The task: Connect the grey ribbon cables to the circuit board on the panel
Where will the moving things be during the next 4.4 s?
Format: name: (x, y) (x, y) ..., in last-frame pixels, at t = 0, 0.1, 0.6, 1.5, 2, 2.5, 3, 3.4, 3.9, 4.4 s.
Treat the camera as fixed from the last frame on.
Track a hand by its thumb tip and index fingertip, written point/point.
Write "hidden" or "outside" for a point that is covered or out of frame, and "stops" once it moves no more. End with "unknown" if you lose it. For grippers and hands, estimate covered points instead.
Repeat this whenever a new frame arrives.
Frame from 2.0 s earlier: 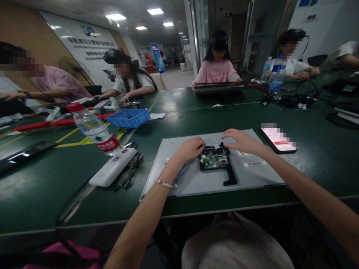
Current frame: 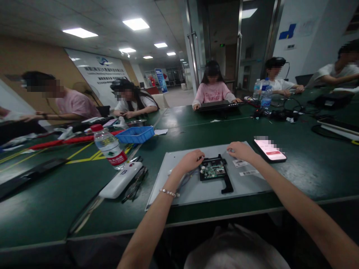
right hand: (229, 153)/(227, 151) (229, 153)/(227, 151) (228, 153)/(226, 152) (222, 151)/(220, 151) (216, 159)/(214, 161) (217, 160)/(214, 161) (217, 159)/(214, 160) (218, 159)/(215, 161) (229, 153)/(226, 152) (243, 161)/(239, 158)

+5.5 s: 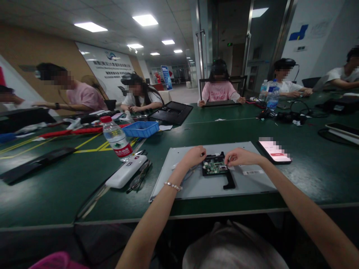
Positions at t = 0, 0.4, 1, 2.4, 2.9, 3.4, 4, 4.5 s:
long white tape strip: hidden hidden (183, 162) (178, 160) (182, 164) (194, 174) stops
left hand: (206, 155)/(205, 157) (201, 149)/(200, 148) (177, 169)/(177, 170) (171, 173)/(176, 167) (179, 169)/(180, 171) (199, 176)/(197, 178) (194, 177)/(192, 170) (194, 176)/(192, 171)
right hand: (230, 166)/(226, 166) (230, 161)/(225, 161) (235, 163)/(230, 164) (245, 175)/(239, 174) (245, 175)/(239, 174) (245, 176)/(239, 174) (245, 175)/(239, 173) (247, 172)/(241, 170)

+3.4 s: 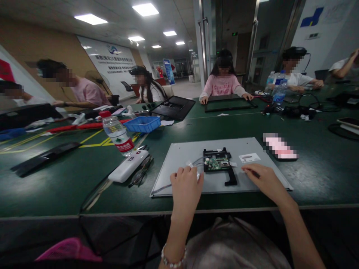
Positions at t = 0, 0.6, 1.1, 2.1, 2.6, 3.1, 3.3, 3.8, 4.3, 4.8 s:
long white tape strip: (194, 170) (195, 170) (194, 169) (190, 161) (188, 158) stops
small white tape piece: (233, 164) (233, 164) (233, 164) (233, 164) (234, 164) (245, 157) stops
small white tape piece: hidden hidden hidden hidden hidden (220, 149) (220, 149) (220, 150) (235, 144) (235, 144)
left hand: (199, 173)/(197, 174) (195, 173)/(193, 166) (195, 172)/(193, 167) (193, 167)/(197, 166) (189, 165)/(191, 165) (224, 174)/(221, 161) (231, 176)/(226, 162) (230, 176)/(226, 162) (199, 165)/(190, 153) (191, 164)/(187, 156)
right hand: (248, 172)/(241, 171) (248, 171)/(241, 170) (249, 169)/(243, 167) (249, 169)/(244, 168) (238, 167)/(234, 164) (254, 158)/(248, 158) (249, 155)/(243, 153) (221, 150)/(218, 151) (236, 143)/(234, 145) (244, 143)/(239, 141)

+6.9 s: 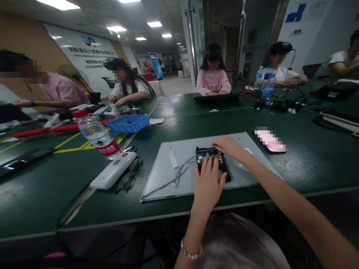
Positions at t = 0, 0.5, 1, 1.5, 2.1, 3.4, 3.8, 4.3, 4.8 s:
long white tape strip: (173, 158) (173, 158) (173, 158) (173, 158) (173, 158) (173, 158) (173, 158) (170, 165) (170, 165)
small white tape piece: (236, 154) (236, 154) (236, 154) (237, 154) (227, 158) (226, 160) stops
right hand: (215, 146)/(213, 147) (214, 146)/(212, 147) (239, 156)/(237, 151) (241, 152)/(240, 154) (231, 160)/(228, 160) (229, 162)/(222, 156) (231, 160)/(225, 158) (237, 157)/(230, 155) (238, 159)/(230, 157)

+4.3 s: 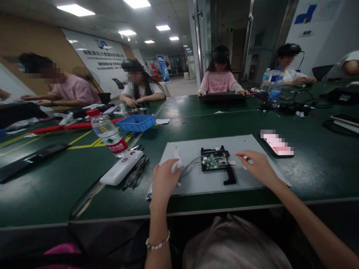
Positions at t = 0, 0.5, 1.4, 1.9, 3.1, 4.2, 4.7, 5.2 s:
long white tape strip: (177, 164) (177, 163) (186, 167) (189, 170) (185, 164) (181, 161) stops
small white tape piece: (232, 162) (232, 162) (232, 162) (232, 162) (230, 161) (241, 155) hidden hidden
left hand: (179, 167)/(180, 160) (179, 164)/(180, 161) (192, 175)/(193, 174) (189, 173)/(187, 164) (192, 173)/(193, 168) (204, 169)/(204, 160) (230, 179)/(225, 162) (229, 179)/(225, 163)
right hand: (243, 159)/(235, 157) (243, 160)/(235, 159) (245, 161)/(238, 159) (245, 161)/(238, 159) (235, 164)/(229, 163) (247, 158)/(240, 155) (231, 150)/(226, 146) (221, 145)/(218, 146)

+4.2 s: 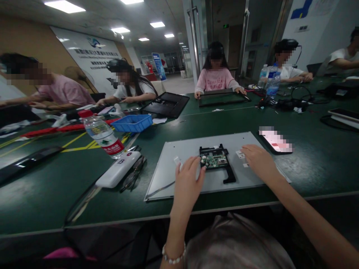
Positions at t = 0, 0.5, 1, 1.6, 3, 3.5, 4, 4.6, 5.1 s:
small white tape piece: (217, 146) (217, 146) (218, 144) (229, 141) (231, 141) hidden hidden hidden hidden
left hand: (203, 169)/(202, 160) (229, 178)/(224, 161) (229, 178)/(224, 162) (200, 168)/(196, 155) (205, 171)/(207, 142) stops
right hand: (247, 156)/(239, 153) (230, 148)/(225, 144) (220, 143)/(217, 144) (231, 142)/(227, 141) (231, 141)/(230, 142) (220, 148)/(217, 151) stops

